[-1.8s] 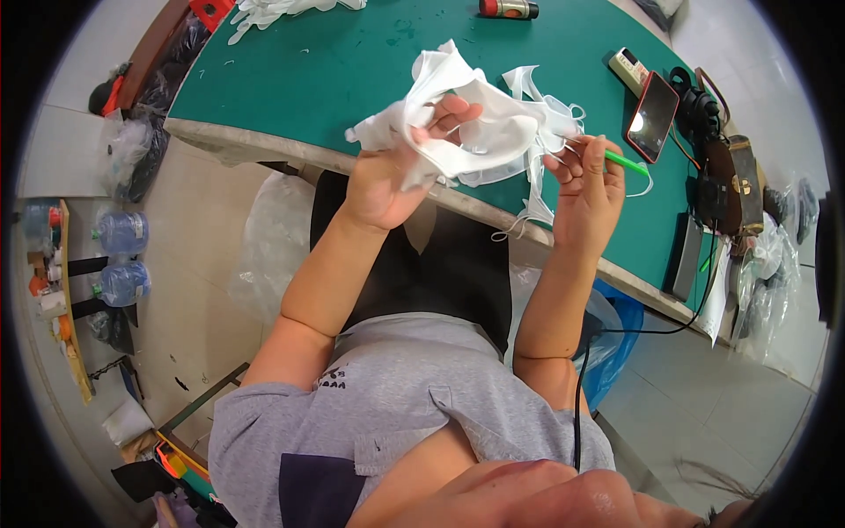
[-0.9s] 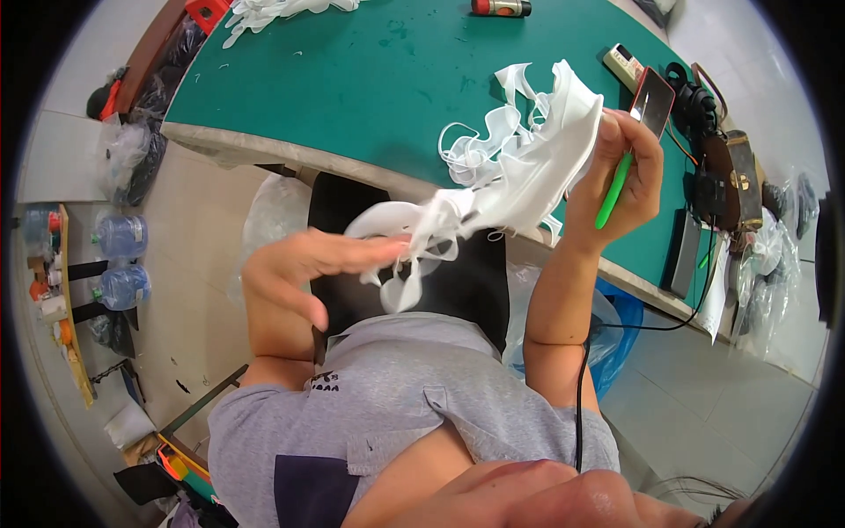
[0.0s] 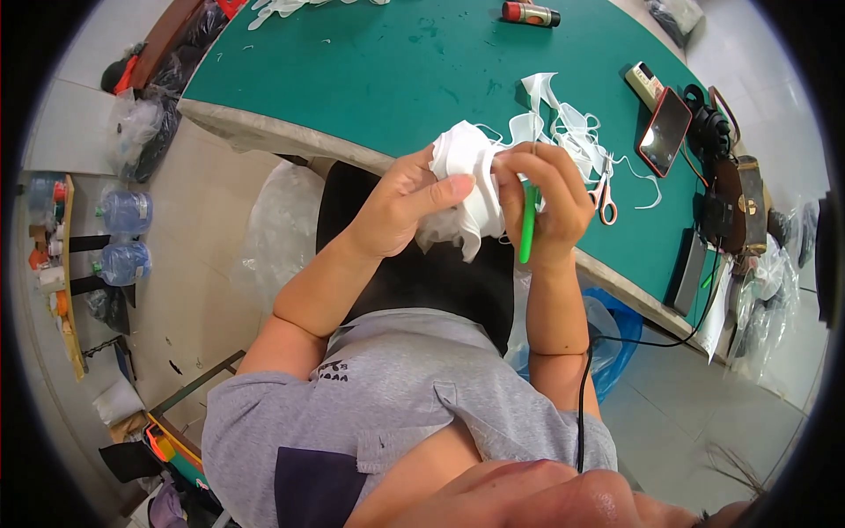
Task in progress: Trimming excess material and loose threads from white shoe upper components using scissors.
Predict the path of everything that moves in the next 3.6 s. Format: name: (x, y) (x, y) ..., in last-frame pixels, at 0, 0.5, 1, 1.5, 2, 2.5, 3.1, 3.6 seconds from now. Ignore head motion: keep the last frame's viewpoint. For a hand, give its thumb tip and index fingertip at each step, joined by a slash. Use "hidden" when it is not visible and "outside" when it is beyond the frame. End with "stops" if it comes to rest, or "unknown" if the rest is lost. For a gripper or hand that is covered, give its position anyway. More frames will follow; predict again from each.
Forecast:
white fabric bundle: (467, 182) (477, 172) (491, 220) (490, 196) (486, 198) (471, 189) stops
green-handled awl: (528, 220) (615, 211) (591, 238) (610, 214) (604, 249) (529, 275) stops
pink-handled scissors: (602, 195) (601, 195) (600, 195) (600, 195) (596, 227) (500, 254) stops
left hand: (463, 177)/(482, 149) (413, 150)/(466, 131) (479, 195)/(505, 207) (480, 200)/(490, 181) (479, 180)/(490, 170) (475, 187)/(483, 167) stops
right hand: (506, 164)/(512, 159) (618, 153)/(604, 146) (567, 206)/(563, 193) (603, 205)/(615, 199) (586, 237)/(600, 219) (484, 272)/(498, 247) (481, 273)/(492, 241) (475, 273)/(488, 238)

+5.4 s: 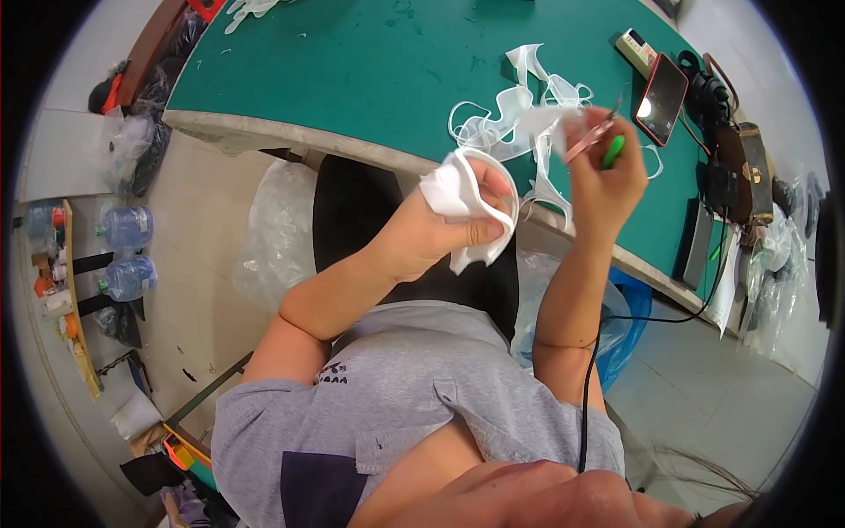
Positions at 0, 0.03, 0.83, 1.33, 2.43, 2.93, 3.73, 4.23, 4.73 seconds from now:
white fabric bundle: (465, 198) (462, 196) (462, 239) (447, 203) (461, 173) (463, 173) (469, 181) (511, 193) (524, 174)
green-handled awl: (614, 149) (621, 143) (628, 169) (520, 180) (551, 247) (548, 213) (596, 219) (645, 227) (637, 177)
pink-handled scissors: (594, 135) (601, 131) (603, 175) (595, 162) stops
small white fabric offcut: (541, 123) (560, 116) (604, 123) stops
left hand: (505, 233)/(502, 189) (505, 233)/(501, 186) (448, 332)/(455, 297) (377, 133)/(436, 252) (473, 188)/(480, 149) (472, 188)/(477, 149) (490, 211)/(468, 116) (410, 122)/(445, 107) (483, 215)/(479, 151)
right hand: (565, 131)/(586, 116) (580, 122)/(601, 108) (598, 163)/(612, 166) (516, 183)/(495, 185) (497, 217)/(513, 198) (510, 190)/(517, 180) (567, 173)/(566, 178) (625, 194)/(639, 197) (626, 144)/(625, 142)

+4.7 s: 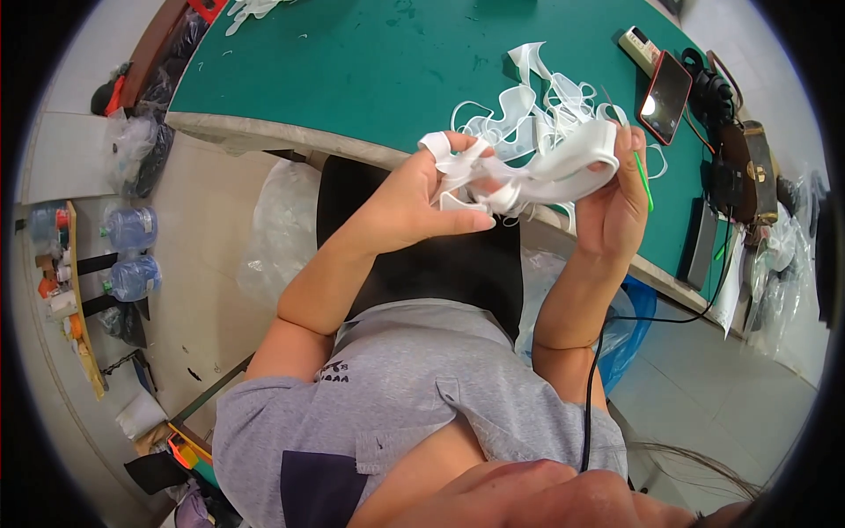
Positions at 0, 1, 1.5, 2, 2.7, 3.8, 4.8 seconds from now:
white fabric bundle: (528, 174) (502, 176) (498, 125) (489, 130) (506, 161) (490, 166) (500, 168)
green-handled awl: (642, 178) (630, 206) (593, 182) (565, 215) (585, 242) (632, 206) (550, 264)
pink-handled scissors: (599, 163) (599, 163) (599, 163) (599, 163) (599, 163) (621, 196) (522, 252)
left hand: (486, 216)/(483, 151) (444, 126)/(475, 119) (500, 172)/(502, 158) (488, 143)/(493, 126) (493, 169)/(512, 142) (484, 138)/(489, 125) (493, 171)/(491, 144)
right hand: (630, 144)/(630, 143) (612, 157)/(617, 170) (589, 138)/(580, 131) (526, 162)/(558, 184) (544, 192)/(580, 216) (617, 213)/(633, 202) (510, 275)/(504, 252)

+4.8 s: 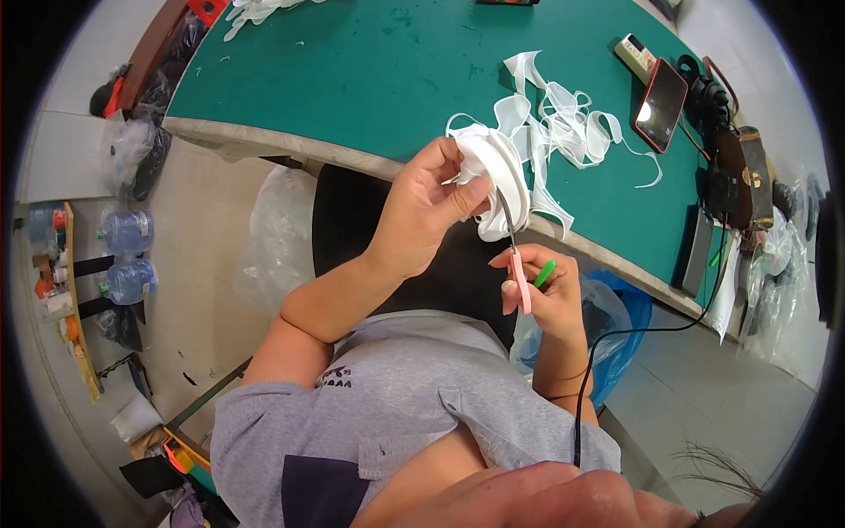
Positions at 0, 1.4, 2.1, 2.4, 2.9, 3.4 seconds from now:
white fabric bundle: (494, 178) (509, 176) (391, 90) (436, 81) (491, 97) (471, 153)
green-handled awl: (544, 273) (597, 215) (570, 252) (560, 264) (576, 341) (521, 333)
pink-handled scissors: (516, 261) (589, 210) (685, 246) (560, 279) (566, 347) (511, 333)
pile of white fabric scraps: (552, 127) (552, 127) (552, 127) (552, 127) (552, 127) (558, 148)
curved white shoe upper pieces: hidden hidden (653, 214) (502, 317) (545, 370) hidden
left hand: (487, 181)/(485, 154) (513, 214)/(497, 165) outside outside (486, 71)/(501, 64) (531, 136)/(554, 133)
right hand: (504, 285)/(498, 261) (537, 204)/(570, 181) (693, 236)/(683, 207) (533, 306)/(540, 283) (562, 350)/(565, 342) (510, 332)/(516, 322)

